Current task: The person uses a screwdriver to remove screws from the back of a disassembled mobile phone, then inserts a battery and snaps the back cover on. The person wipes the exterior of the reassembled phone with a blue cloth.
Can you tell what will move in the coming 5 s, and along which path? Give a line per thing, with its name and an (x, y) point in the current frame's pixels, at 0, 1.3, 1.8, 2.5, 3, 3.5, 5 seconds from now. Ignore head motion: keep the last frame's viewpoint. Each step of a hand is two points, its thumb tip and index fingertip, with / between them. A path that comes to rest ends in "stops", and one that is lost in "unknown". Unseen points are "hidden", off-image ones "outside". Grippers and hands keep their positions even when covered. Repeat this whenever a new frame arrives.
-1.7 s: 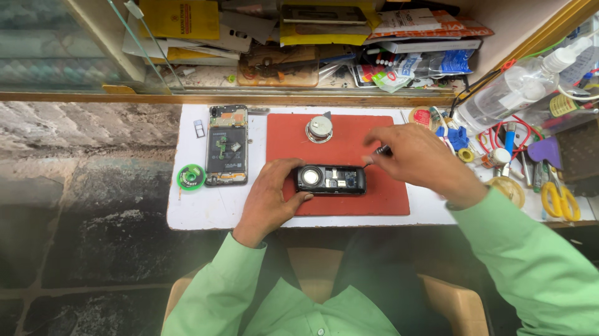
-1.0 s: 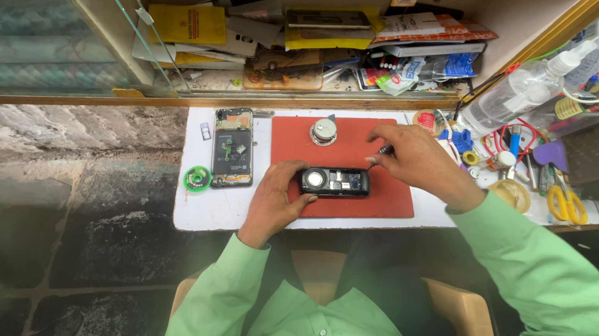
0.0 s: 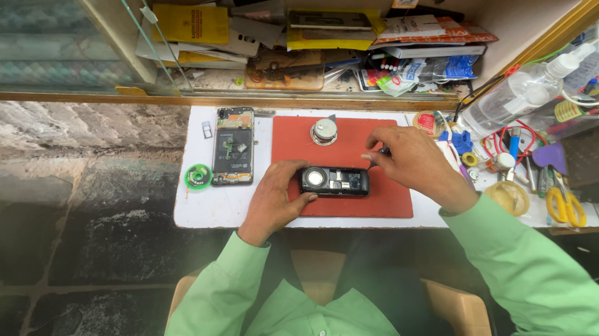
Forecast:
grey precision screwdriver: (382, 153) (406, 172) (404, 175) stops
left hand: (313, 197)/(306, 165) (319, 195)/(310, 161) (311, 163)/(309, 151) (326, 117)/(320, 110) (331, 142)/(324, 121) (332, 146)/(326, 119) (322, 114)/(318, 114)
right hand: (369, 154)/(373, 146) (404, 171)/(414, 165) (401, 173)/(412, 167) stops

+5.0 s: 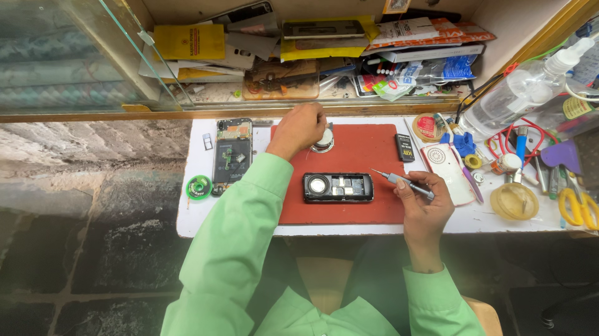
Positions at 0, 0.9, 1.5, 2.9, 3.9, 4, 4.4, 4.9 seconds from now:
grey precision screwdriver: (405, 184) (413, 182) (361, 188) (352, 193) (353, 192) (352, 192) (352, 190) (361, 187)
left hand: (322, 122)/(319, 122) (300, 168)/(291, 161) (321, 180)/(309, 161) (312, 175)/(296, 157) stops
right hand: (401, 182)/(411, 175) (411, 181)/(423, 175) (360, 194)/(372, 184) (350, 201)/(360, 193) (350, 200)/(360, 191) (349, 200)/(360, 190) (352, 196)/(359, 188) (365, 190)/(374, 178)

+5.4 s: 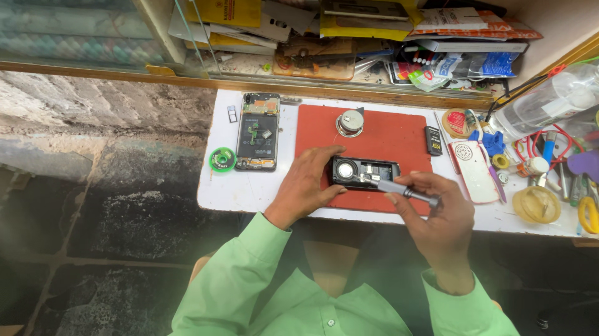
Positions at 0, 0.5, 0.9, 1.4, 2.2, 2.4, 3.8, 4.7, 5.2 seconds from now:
black keypad phone with open back: (364, 174) (368, 173) (369, 173) (350, 172) (350, 174) (345, 173) stops
grey precision screwdriver: (399, 189) (369, 196) (368, 194) (356, 175) (352, 170) (346, 171) (349, 166) (349, 167) (344, 166)
right hand: (394, 196)/(416, 177) (364, 202)/(374, 181) (360, 201)/(369, 179) (347, 182)/(349, 164) (346, 172)/(348, 159) (342, 178)/(326, 162) (344, 178)/(330, 159) (345, 180)/(329, 160) (338, 174)/(334, 161)

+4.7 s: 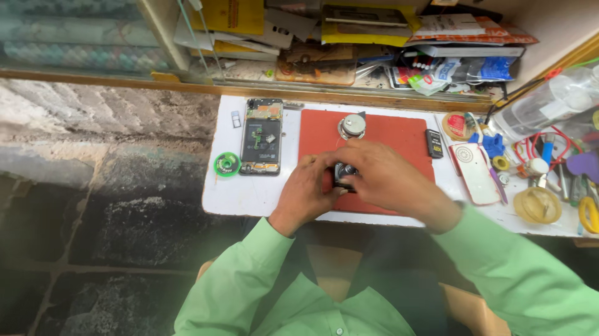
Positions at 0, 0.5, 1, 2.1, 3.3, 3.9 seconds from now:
black keypad phone with open back: (346, 174) (344, 173) (345, 173) (368, 177) (362, 159) (367, 188)
grey precision screwdriver: (348, 171) (343, 169) (344, 169) (400, 187) (441, 198) (455, 204)
left hand: (343, 192)/(337, 160) (344, 192)/(339, 160) (343, 192)/(339, 160) (342, 196)/(343, 150) (341, 145)/(329, 146) (344, 202)/(345, 188)
right hand: (344, 183)/(329, 164) (338, 177)/(334, 165) (341, 175)/(343, 163) (404, 193)/(415, 177) (448, 202)/(466, 188) (461, 207)/(477, 201)

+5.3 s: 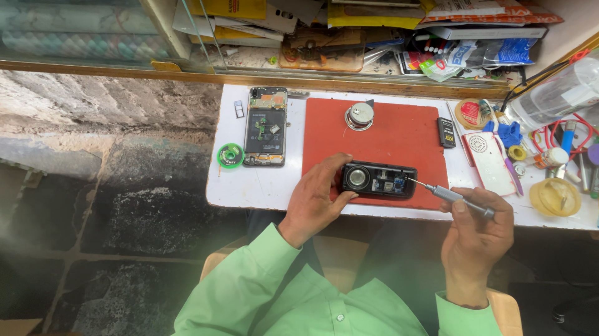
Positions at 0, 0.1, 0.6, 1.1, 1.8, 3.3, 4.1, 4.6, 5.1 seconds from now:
grey precision screwdriver: (453, 197) (452, 197) (381, 198) (366, 196) (349, 190) (439, 198) (435, 180) (426, 181) (424, 183)
left hand: (353, 196)/(348, 157) (354, 197)/(348, 157) (356, 197)/(348, 157) (352, 197)/(347, 157) (342, 196)/(344, 157) (356, 205)/(348, 156) (344, 182)/(342, 156) (345, 115)/(340, 116) (336, 108)/(333, 112)
right hand: (457, 204)/(477, 195) (456, 204)/(477, 195) (381, 205)/(390, 189) (367, 205)/(368, 187) (342, 200)/(339, 193) (435, 203)/(459, 200) (434, 182)/(459, 172) (425, 183)/(448, 175) (422, 187)/(446, 178)

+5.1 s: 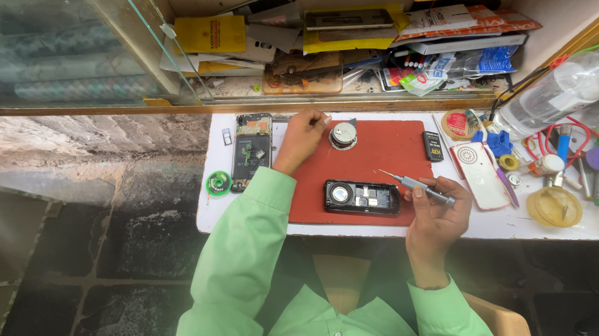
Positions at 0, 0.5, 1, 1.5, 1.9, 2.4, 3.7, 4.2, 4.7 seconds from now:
round silver speaker magnet: (343, 135) (343, 135) (343, 135) (352, 139) (357, 142) (350, 136) hidden (351, 135) (350, 137)
left hand: (329, 118)/(327, 122) (333, 121)/(331, 125) (344, 143)/(332, 122) (353, 161)/(349, 128) (350, 165)/(355, 129) (351, 157)/(347, 123) (355, 145)/(354, 141) (348, 126)/(344, 125) (345, 141)/(351, 133)

